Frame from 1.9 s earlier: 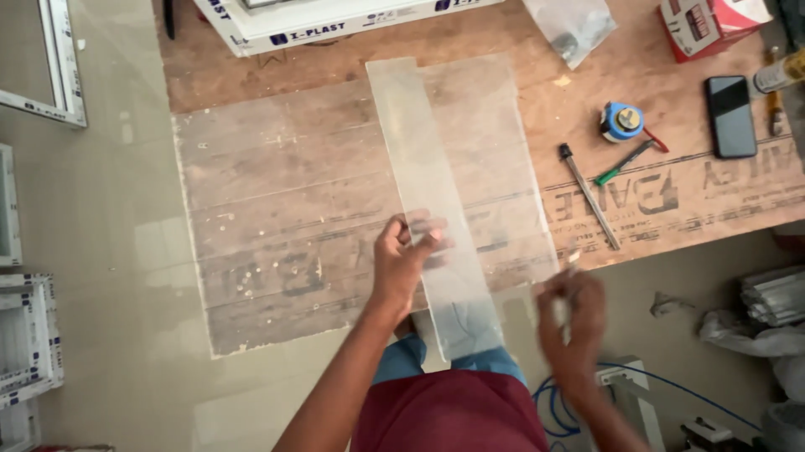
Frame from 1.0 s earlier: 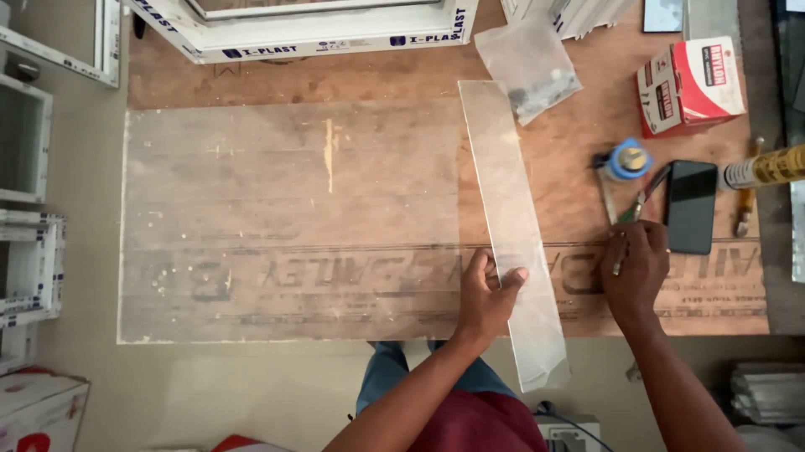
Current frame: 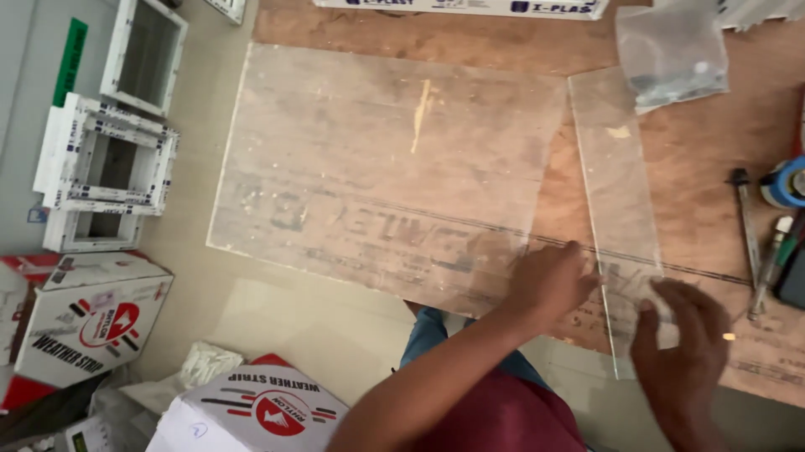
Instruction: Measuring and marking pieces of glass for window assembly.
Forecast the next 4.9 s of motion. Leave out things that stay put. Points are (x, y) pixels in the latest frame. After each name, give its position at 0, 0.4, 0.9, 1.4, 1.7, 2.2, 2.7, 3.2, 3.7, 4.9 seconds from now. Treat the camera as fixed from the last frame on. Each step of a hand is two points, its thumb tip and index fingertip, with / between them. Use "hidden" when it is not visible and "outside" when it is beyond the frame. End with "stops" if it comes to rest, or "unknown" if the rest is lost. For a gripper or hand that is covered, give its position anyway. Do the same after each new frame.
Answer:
frosted glass sheet: (387, 178) (382, 183) (290, 167) (290, 167) (290, 167) (290, 167) (290, 167) (290, 167) (339, 161) (341, 146)
frosted glass slat: hidden hidden (309, 274) (286, 248) (268, 253) (297, 265) (315, 272) (300, 268) stops
small glass offcut: hidden hidden hidden hidden (423, 278) (541, 241) (539, 237) (519, 235) (512, 245) (512, 245)
left hand: (594, 279)/(568, 269) (406, 324)/(397, 280) (364, 302)/(373, 276) (374, 274)/(362, 266) (370, 274)/(359, 266) (385, 300)/(391, 289) (398, 317)/(404, 291) (292, 215)/(267, 195) (255, 195)/(220, 194) (228, 182)/(204, 168)
right hand: (648, 302)/(656, 289) (462, 329)/(453, 301) (449, 319)/(425, 290) (417, 281)/(425, 274) (443, 269)/(452, 268) (548, 222)/(561, 220) (559, 229)/(570, 210) (520, 209)/(549, 198) (511, 248)/(530, 237) (454, 248)/(440, 233)

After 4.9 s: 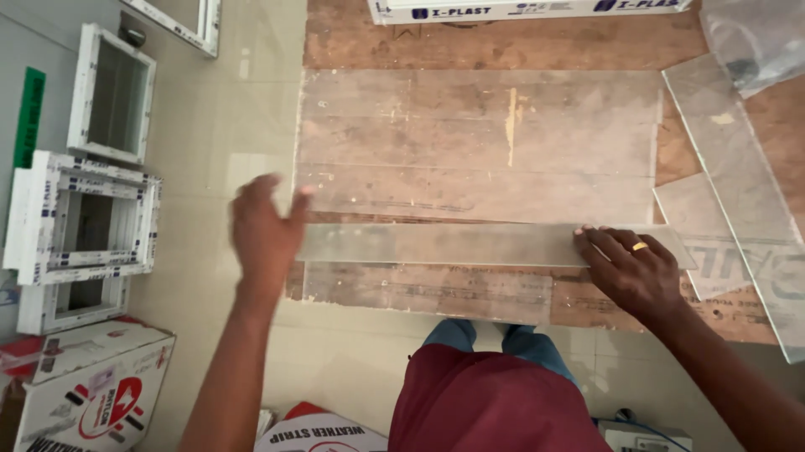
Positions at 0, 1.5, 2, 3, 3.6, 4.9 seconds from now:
frosted glass slat: (453, 244) (389, 241) (405, 246) (418, 278) (415, 291) (435, 288)
small glass offcut: hidden (738, 222) (695, 226) (696, 238) stops
left hand: (318, 197)/(287, 182) (524, 249)/(506, 236) (526, 268)/(526, 263) (483, 343)/(485, 285) (391, 325)/(397, 264) (403, 204)/(387, 161)
right hand: (596, 250)/(581, 235) (720, 219)/(725, 202) (666, 244)/(691, 221) (518, 320)/(519, 261) (510, 338)/(504, 269) (567, 204)/(573, 194)

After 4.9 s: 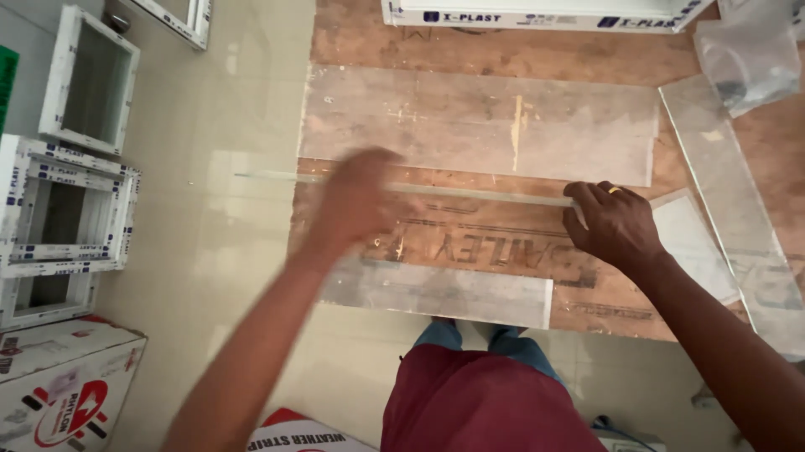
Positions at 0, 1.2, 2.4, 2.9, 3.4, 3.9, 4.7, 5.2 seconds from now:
frosted glass sheet: (479, 124) (479, 124) (479, 124) (479, 124) (479, 124) (479, 124) (479, 124) (529, 121)
frosted glass slat: (421, 190) (430, 212) (447, 238) stops
frosted glass slat: hidden hidden (437, 147) (436, 153) (418, 135) (436, 176) (444, 204) (446, 222)
small glass offcut: hidden (709, 224) (739, 235) stops
small glass offcut: hidden hidden hidden hidden (609, 178) (697, 234) (702, 260) (705, 276)
left hand: (407, 205)/(391, 160) (482, 249)/(486, 226) (282, 117)/(270, 130) (368, 127)/(343, 99) (486, 139)/(465, 126) (506, 186)/(495, 176) (504, 241)/(522, 205) (511, 224)/(522, 189)
right hand: (570, 207)/(576, 197) (671, 239)/(696, 216) (560, 198)/(587, 145) (570, 160)/(585, 157) (609, 152)/(624, 161) (700, 218)/(711, 203) (636, 178)/(655, 144) (628, 169)/(632, 85)

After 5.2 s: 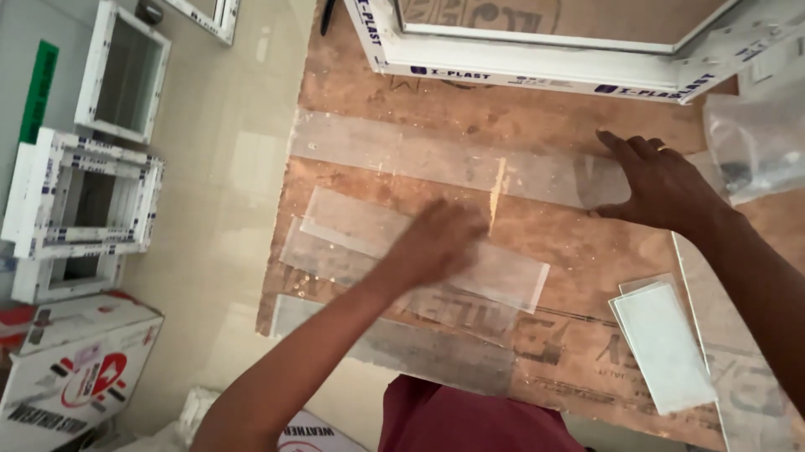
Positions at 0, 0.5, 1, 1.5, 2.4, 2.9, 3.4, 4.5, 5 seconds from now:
frosted glass sheet: (484, 169) (485, 152) (410, 128) (397, 171) (406, 178) (512, 107) (547, 71) (522, 53) (518, 55)
small glass offcut: hidden hidden (594, 170) (665, 306) (657, 337) stops
left hand: (472, 262)/(485, 228) (480, 172)/(478, 150) (496, 144)/(477, 135) (481, 209)/(477, 198) (436, 187)/(438, 172) (461, 106)/(466, 92) (510, 64)/(512, 53) (494, 49)/(492, 44) (493, 54)/(492, 48)
right hand: (597, 216)/(606, 132) (596, 206)/(594, 154) (581, 150)/(605, 155) (662, 281)/(675, 271) (508, 205)/(506, 187) (626, 197)/(647, 166) (564, 239)/(576, 214) (569, 228)/(580, 210) (568, 228)/(579, 210)

